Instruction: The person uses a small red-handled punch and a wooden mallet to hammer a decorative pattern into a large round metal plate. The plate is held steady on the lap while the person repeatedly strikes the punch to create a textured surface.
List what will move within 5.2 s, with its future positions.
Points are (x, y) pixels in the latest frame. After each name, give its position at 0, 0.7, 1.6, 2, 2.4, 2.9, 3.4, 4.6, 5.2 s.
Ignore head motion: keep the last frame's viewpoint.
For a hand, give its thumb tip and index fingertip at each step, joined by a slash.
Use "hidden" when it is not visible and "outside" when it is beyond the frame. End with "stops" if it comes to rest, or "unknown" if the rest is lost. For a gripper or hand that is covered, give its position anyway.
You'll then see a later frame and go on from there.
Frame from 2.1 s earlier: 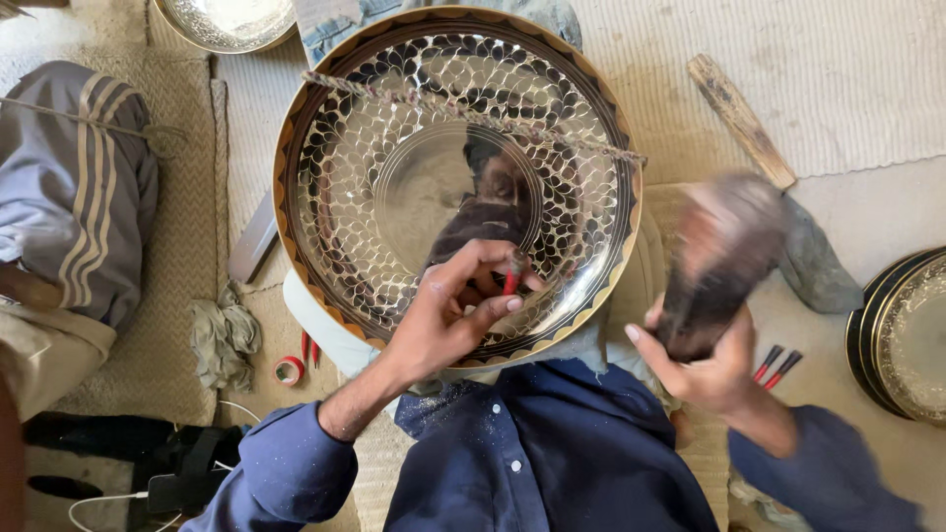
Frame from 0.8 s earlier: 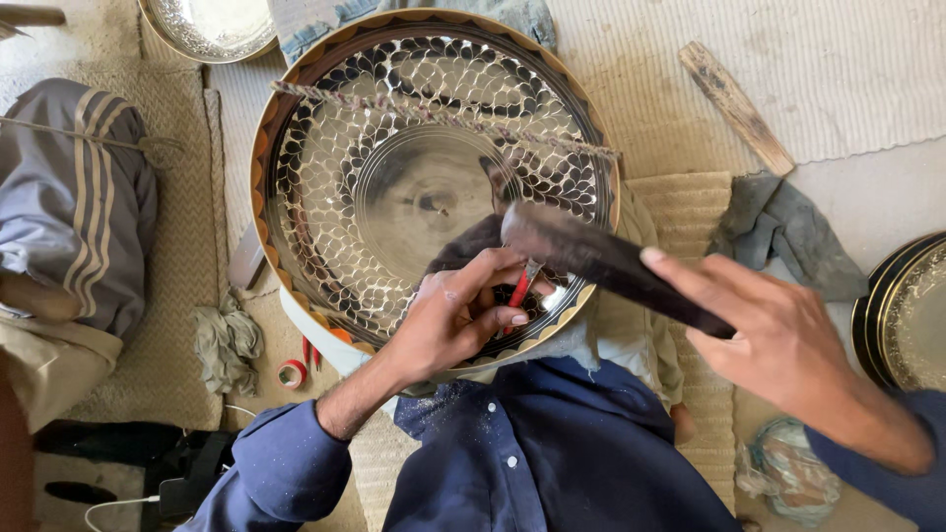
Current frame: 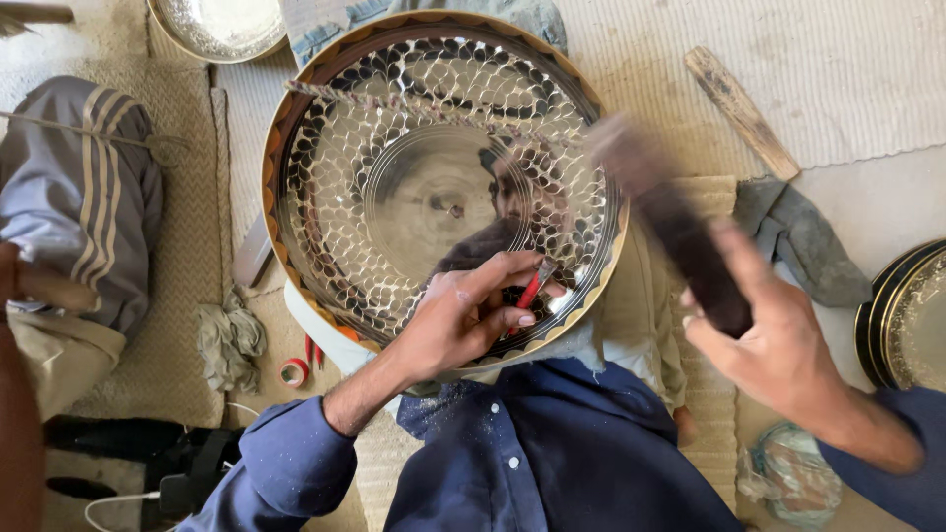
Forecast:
small red-handled punch: (532, 290) (534, 291) (534, 291) (530, 294) (530, 294) (530, 291) (530, 290) (528, 293) (469, 249)
dark wooden mallet: (677, 229) (628, 266) (686, 220) (631, 274) (647, 244) (658, 248) (677, 203) (628, 255) (780, 271)
left hand: (523, 315)/(541, 256) (526, 322)/(542, 258) (528, 323)/(542, 257) (527, 319)/(540, 259) (525, 323)/(538, 261) (524, 320)/(536, 260) (527, 318)/(540, 259) (523, 315)/(533, 261) (480, 271)/(468, 223)
right hand: (688, 315)/(712, 213) (693, 330)/(652, 247) (695, 316)/(728, 201) (693, 316)/(677, 228) (687, 313)/(679, 228) (690, 307)/(687, 235) (682, 294)/(701, 209) (700, 305)/(658, 240) (652, 292)/(725, 230)

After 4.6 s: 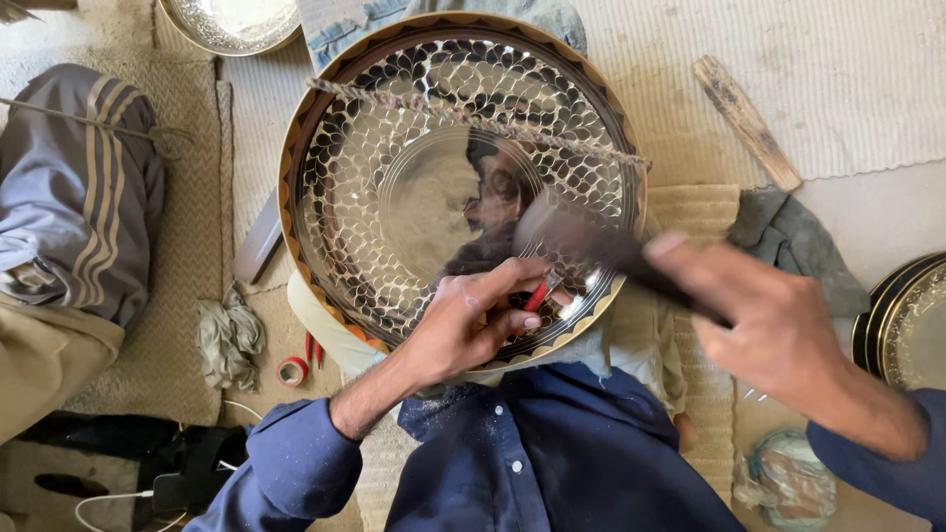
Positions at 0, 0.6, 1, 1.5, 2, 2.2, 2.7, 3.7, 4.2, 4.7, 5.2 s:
small red-handled punch: (538, 296) (480, 251) (523, 264) (527, 274) (528, 273) (525, 274) (530, 271) stops
dark wooden mallet: (636, 262) (787, 281) (735, 241) (770, 210) (616, 235) (634, 248) (608, 237) (636, 250) (625, 232) (679, 181) (664, 202)
left hand: (532, 318)/(543, 265) (491, 273)/(481, 225) (531, 292)/(525, 238) (526, 295)/(529, 247) (528, 294)/(535, 244) (521, 300)/(529, 253) (525, 294)/(526, 249) (532, 297)/(537, 250) (534, 295)/(532, 246) (532, 295)/(533, 243) (532, 295)/(539, 242)
right hand: (705, 313)/(667, 248) (659, 298)/(734, 239) (644, 305)/(676, 286) (694, 294)/(764, 229) (669, 280)/(650, 213) (691, 279)/(631, 221) (678, 270)/(646, 200) (707, 275)/(645, 221) (682, 279)/(675, 197) (680, 281)/(716, 167) (685, 271)/(698, 192)

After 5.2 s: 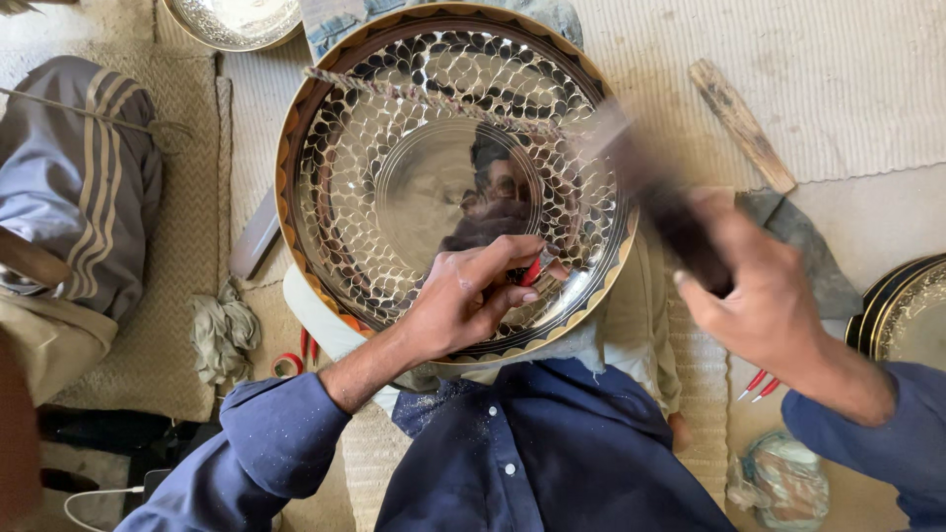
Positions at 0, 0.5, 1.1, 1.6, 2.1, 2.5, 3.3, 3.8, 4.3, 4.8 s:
small red-handled punch: (534, 270) (531, 277) (529, 284) (526, 270) (537, 291) stops
dark wooden mallet: (661, 204) (637, 254) (653, 271) (760, 293) (821, 324) (826, 362) (623, 277) (672, 272) (723, 248) (626, 283)
left hand: (528, 295)/(536, 242) (525, 297)/(539, 255) (524, 303)/(544, 261) (530, 295)/(542, 245) (530, 311)/(557, 270) (531, 327)/(559, 282) (529, 321)/(563, 279) (531, 321)/(561, 278) (527, 317)/(562, 279) (528, 314)/(564, 277)
right hand: (682, 273)/(695, 193) (709, 280)/(643, 218) (721, 296)/(658, 240) (642, 318)/(693, 293) (700, 359)/(789, 327) (695, 356)/(794, 338) (667, 324)/(667, 271) (664, 322)/(697, 261) (672, 322)/(706, 248) (680, 320)/(708, 254)

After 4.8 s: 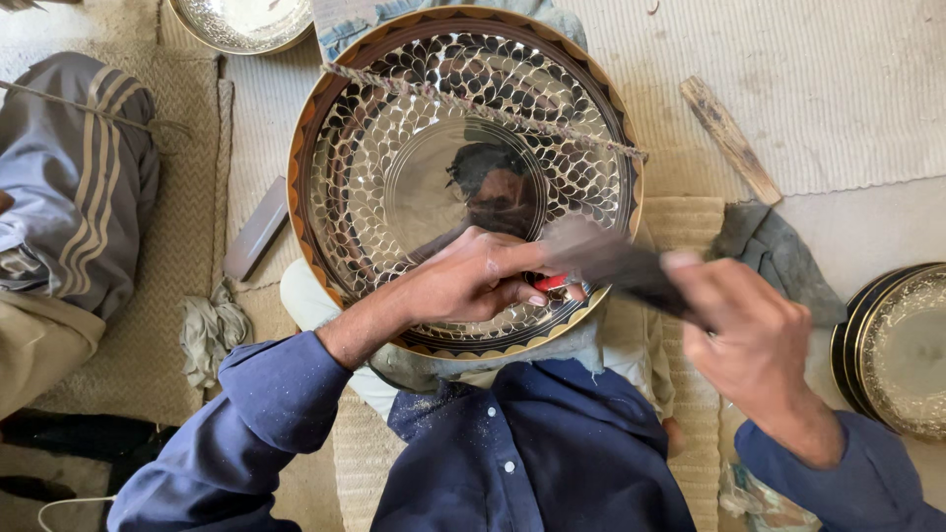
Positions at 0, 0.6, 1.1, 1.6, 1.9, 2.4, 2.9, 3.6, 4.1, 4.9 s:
small red-handled punch: (553, 281) (553, 271) (554, 269) (552, 269) (553, 264) (552, 269) (548, 271) (546, 272) (541, 254) (543, 266)
dark wooden mallet: (633, 273) (647, 261) (633, 261) (634, 248) (687, 216) (648, 231) (631, 262) (640, 264) (676, 230) (736, 238)
left hand: (538, 300)/(576, 262) (546, 293)/(573, 249) (545, 295)/(576, 244) (543, 292)/(574, 244) (547, 292)/(567, 241) (536, 286)/(570, 245) (535, 285)/(571, 254) (536, 290)/(567, 250) (539, 279)/(552, 238) (537, 288)/(548, 243)
right hand: (684, 310)/(714, 243) (683, 292)/(719, 231) (679, 306)/(680, 235) (674, 295)/(684, 223) (664, 299)/(692, 219) (664, 295)/(693, 213) (668, 286)/(686, 219) (679, 291)/(688, 228) (631, 299)/(688, 246) (689, 300)/(752, 241)

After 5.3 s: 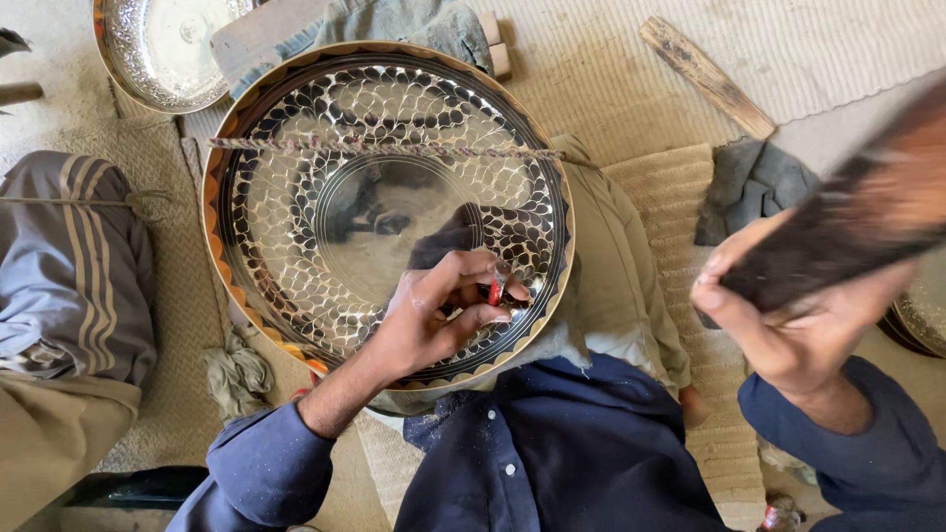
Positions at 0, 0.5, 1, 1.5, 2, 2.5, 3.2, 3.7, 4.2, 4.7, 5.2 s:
dark wooden mallet: (835, 214) (580, 251) (626, 198) (595, 238) (608, 196) (617, 169) (605, 182) (580, 220) (618, 184) (593, 191) (595, 237)
left hand: (498, 312)/(500, 263) (499, 311)/(488, 282) (497, 308)/(497, 261) (499, 307)/(501, 260) (501, 303)/(500, 257) (498, 303)/(495, 256) (497, 304)/(494, 260) (497, 306)/(494, 262) (492, 296)/(487, 251) (494, 299)/(491, 259) (498, 302)/(502, 256)
right hand: (708, 283)/(895, 191) (644, 278)/(631, 209) (666, 260)/(685, 177) (660, 269)/(629, 202) (658, 263)/(630, 179) (650, 263)/(632, 168) (648, 260)/(607, 181) (649, 253)/(618, 175) (680, 222)/(695, 141) (641, 254)/(618, 180) (661, 250)/(598, 204)

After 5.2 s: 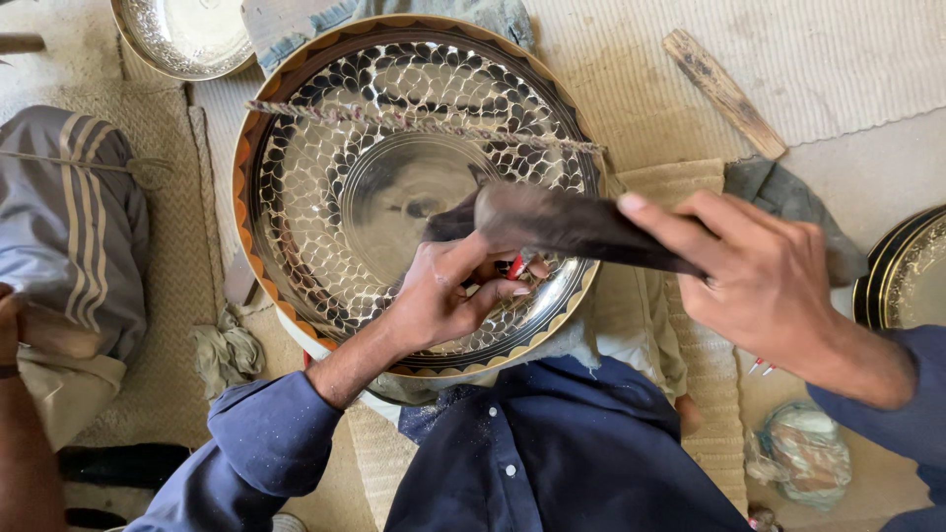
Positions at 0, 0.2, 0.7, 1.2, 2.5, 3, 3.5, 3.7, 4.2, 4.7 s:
small red-handled punch: (516, 266) (518, 267) (518, 263) (519, 267) (499, 247) (499, 248) (501, 254) (498, 249) stops
dark wooden mallet: (621, 233) (635, 239) (660, 197) (650, 242) (628, 231) (612, 205) (642, 220) (611, 209) (594, 197) (594, 176)
left hand: (519, 291)/(530, 244) (518, 291)/(533, 252) (520, 286)/(529, 238) (513, 286)/(529, 251) (505, 264)/(508, 217) (498, 270)/(501, 221) (508, 273)/(503, 231) (502, 268)/(497, 226) stops
right hand: (684, 251)/(630, 200) (686, 258)/(639, 197) (694, 261)/(674, 185) (703, 260)/(682, 188) (697, 263)/(663, 191) (685, 225)/(672, 164) (692, 226)/(625, 173) (688, 226)/(644, 151) (677, 230)/(620, 155) (664, 225)/(627, 144)

